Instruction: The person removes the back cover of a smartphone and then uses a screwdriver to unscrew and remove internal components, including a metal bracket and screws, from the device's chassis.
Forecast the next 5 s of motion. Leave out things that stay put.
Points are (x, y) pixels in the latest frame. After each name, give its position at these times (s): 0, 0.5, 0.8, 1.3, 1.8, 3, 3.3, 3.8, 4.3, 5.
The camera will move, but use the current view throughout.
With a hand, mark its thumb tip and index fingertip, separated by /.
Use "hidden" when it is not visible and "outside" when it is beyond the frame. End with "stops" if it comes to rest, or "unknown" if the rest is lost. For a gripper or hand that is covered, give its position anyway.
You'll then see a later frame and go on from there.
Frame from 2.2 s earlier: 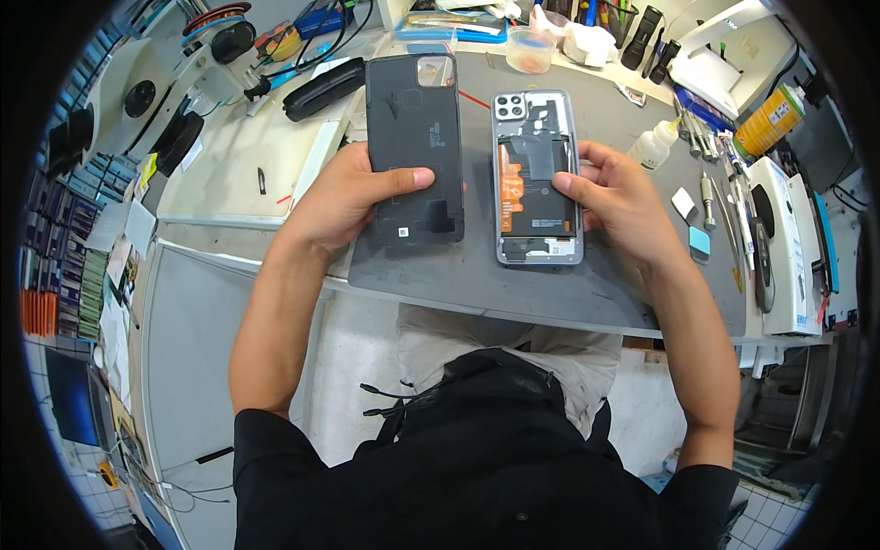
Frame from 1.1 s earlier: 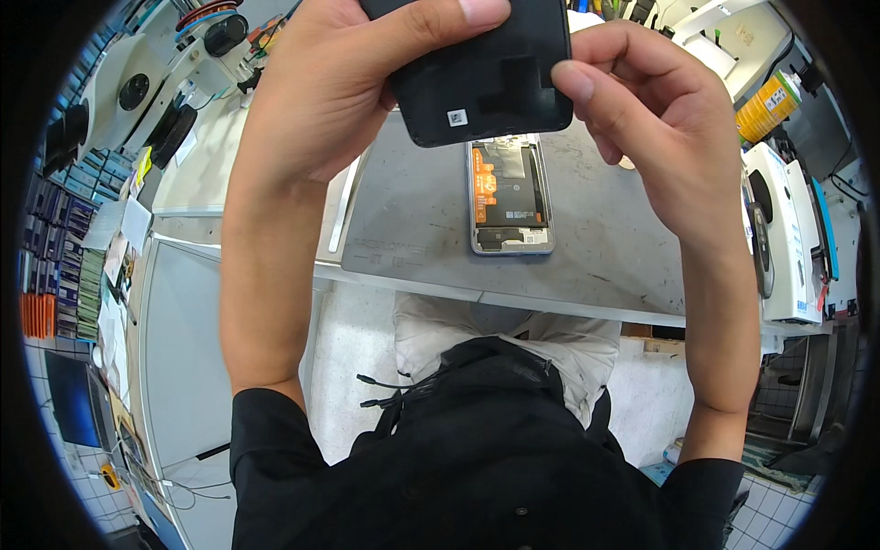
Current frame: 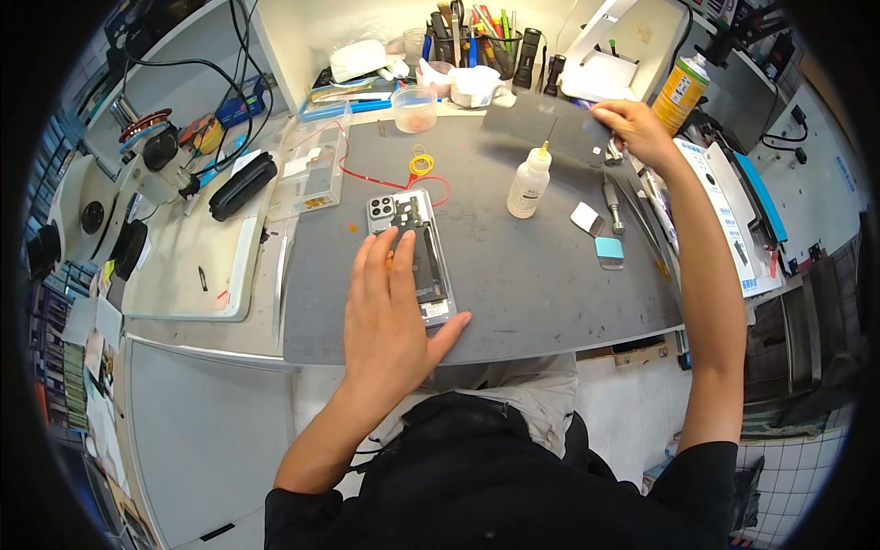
dark phone back cover: (546, 129) (498, 149) stops
opened smartphone: (414, 258) (391, 271) (383, 277) (365, 285) (362, 288) (363, 281) (360, 281) (359, 284) (358, 282) (373, 295)
red rubber band: (429, 192) (429, 192) (429, 192) (404, 198) (375, 151) (394, 144) stops
yellow ring spool: (421, 165) (421, 165) (421, 165) (421, 165) (421, 165) (433, 85) hidden hidden hidden hidden
left hand: (451, 315)/(409, 236) (421, 334)/(373, 257) (403, 338)/(366, 261) (385, 352)/(348, 270) (390, 349)/(356, 271) (395, 352)/(361, 278) (396, 352)/(363, 279) (395, 352)/(361, 279) (397, 351)/(362, 279) (374, 338)/(346, 269)
right hand: (594, 112)/(589, 119) (592, 97)/(588, 93) (529, 181)/(533, 157) (422, 181)/(431, 174) (392, 127)/(397, 131) (441, 80)/(441, 76) (423, 86)/(420, 84) (405, 146)/(406, 140) (372, 129)/(389, 129) unknown

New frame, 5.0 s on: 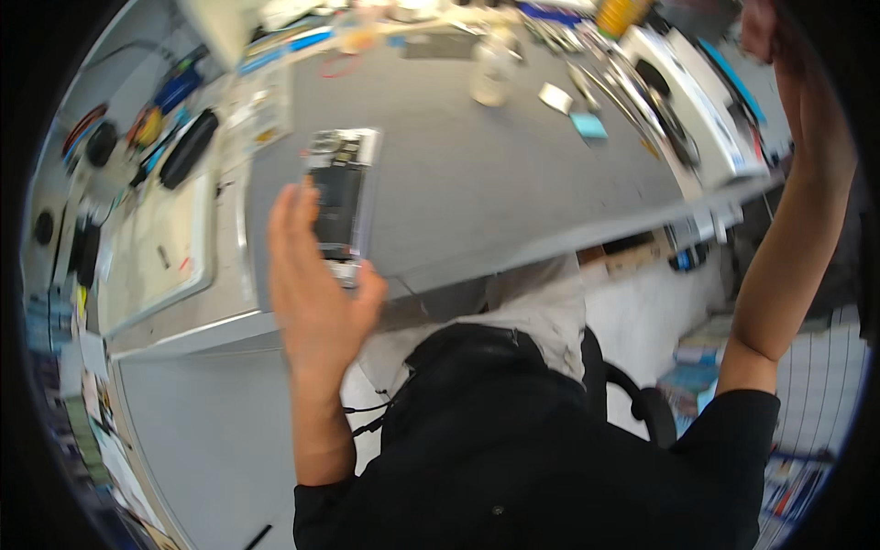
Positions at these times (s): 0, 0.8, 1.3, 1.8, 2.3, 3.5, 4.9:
opened smartphone: (338, 203) (289, 188) (338, 210) (358, 187) (388, 180) (442, 165) (446, 159)
left hand: (352, 263)/(305, 188) (290, 244)/(262, 178) (359, 271)/(300, 195) (396, 255)/(332, 162) (403, 278)/(379, 173) (472, 247)/(435, 168) (469, 230)/(415, 170)

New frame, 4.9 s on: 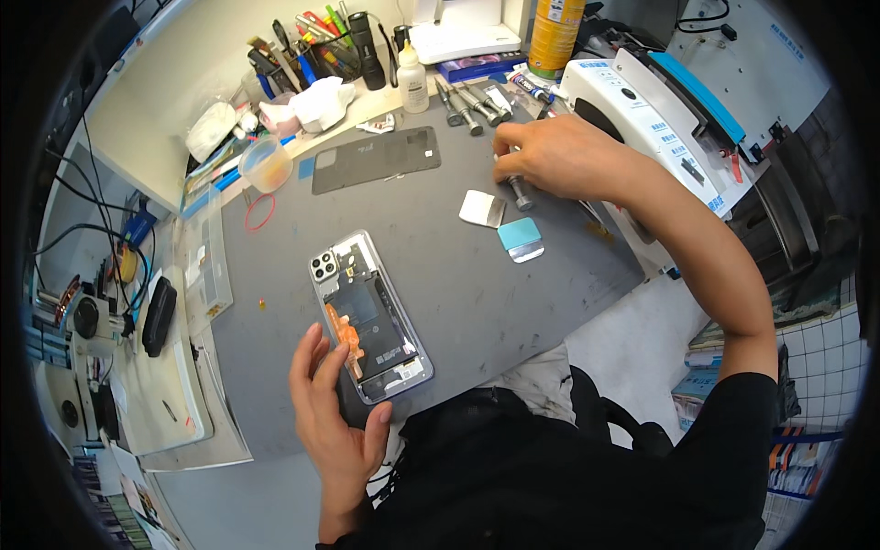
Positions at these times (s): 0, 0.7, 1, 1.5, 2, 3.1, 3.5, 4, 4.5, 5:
gray precision screwdriver: (516, 183) (397, 210) (371, 224) (360, 234) (349, 240) (354, 217) (355, 214) (396, 196) (402, 201) (395, 214)
left hand: (397, 396)/(338, 347) (429, 391)/(396, 329) (429, 394)/(400, 330) (425, 393)/(396, 332) (428, 392)/(399, 329) (334, 290)/(322, 267) (327, 278)/(319, 271) (271, 236)/(263, 233) (267, 251)/(273, 226) (307, 291)/(300, 222)
right hand: (527, 169)/(505, 172) (405, 221)/(362, 173) (385, 235)/(342, 206) (354, 257)/(337, 225) (365, 252)/(323, 228) (359, 229)/(334, 188) (362, 229)/(338, 185) (400, 207)/(376, 175) (404, 215)/(376, 184) (397, 231)/(371, 198)

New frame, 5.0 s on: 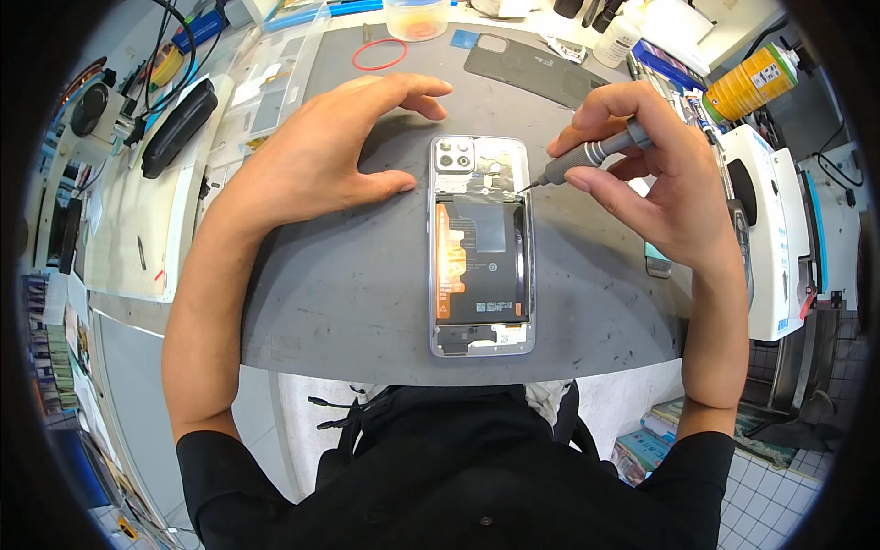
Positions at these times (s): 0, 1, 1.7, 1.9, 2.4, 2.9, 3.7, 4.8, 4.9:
gray precision screwdriver: (590, 154) (567, 149) (541, 90) (526, 115) (515, 137) (492, 149) (508, 106) (459, 158) (453, 161)
left hand: (401, 173)/(448, 89) (409, 183)/(462, 102) (424, 155)/(427, 135) (404, 125)/(400, 118) (382, 92)/(381, 90) (353, 91)/(357, 78) (411, 134)/(426, 112) (359, 96)/(347, 91) (360, 96)/(349, 91)
right hand: (573, 172)/(581, 121) (569, 176)/(570, 99) (513, 120)/(518, 34) (502, 143)/(507, 72) (497, 163)/(506, 111) (511, 175)/(490, 107) (498, 136)/(494, 86) (455, 184)/(452, 135) (456, 182)/(444, 133)

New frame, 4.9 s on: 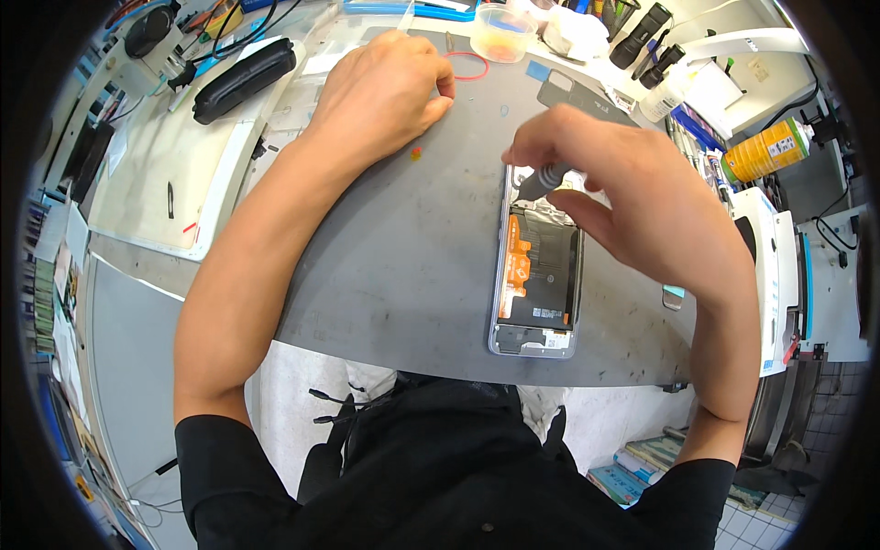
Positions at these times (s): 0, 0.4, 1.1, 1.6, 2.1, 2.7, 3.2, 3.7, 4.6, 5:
gray precision screwdriver: (545, 180) (556, 167) (563, 162) (598, 122) (578, 154) (571, 153) (553, 144) (593, 118) (598, 135) (598, 133)
left hand: (440, 99)/(430, 91) (446, 103)/(442, 91) (453, 90)/(476, 73) (497, 163)/(494, 150) (452, 114)/(451, 105) (446, 114)/(445, 104) (453, 101)/(482, 82) (489, 152)/(501, 135) (478, 146)/(504, 136) (478, 149)/(492, 142)
right hand: (538, 199)/(547, 156) (545, 190)/(541, 140) (576, 178)/(580, 131) (582, 137)/(597, 94) (565, 173)/(578, 140) (548, 169)/(573, 133) (571, 157)/(571, 103) (574, 134)/(576, 89) (586, 144)/(599, 116) (586, 145)/(595, 115)

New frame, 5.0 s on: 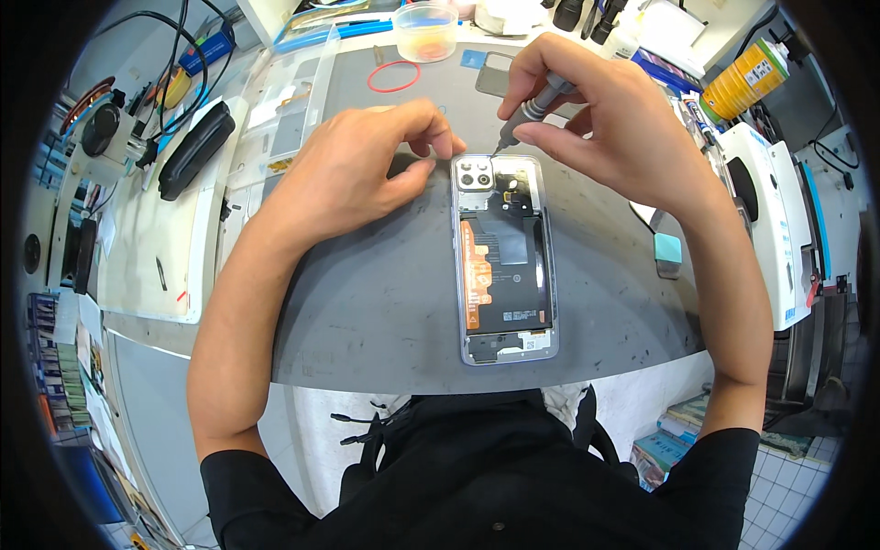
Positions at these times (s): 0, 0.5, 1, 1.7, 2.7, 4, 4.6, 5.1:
gray precision screwdriver: (532, 110) (509, 109) (505, 106) (514, 104) (529, 144) (504, 131) (537, 76) (597, 131)
left hand: (419, 160)/(432, 149) (416, 165)/(431, 153) (411, 161)/(426, 153) (420, 158)/(433, 150) (386, 128)/(400, 115) (404, 139)/(423, 121) (409, 134)/(404, 124) (389, 101)/(393, 86)
right hand: (525, 126)/(523, 92) (504, 125)/(513, 75) (528, 113)/(512, 61) (519, 118)/(498, 76) (518, 160)/(517, 114) (508, 150)/(477, 100) (533, 95)/(516, 34) (600, 131)/(567, 84)

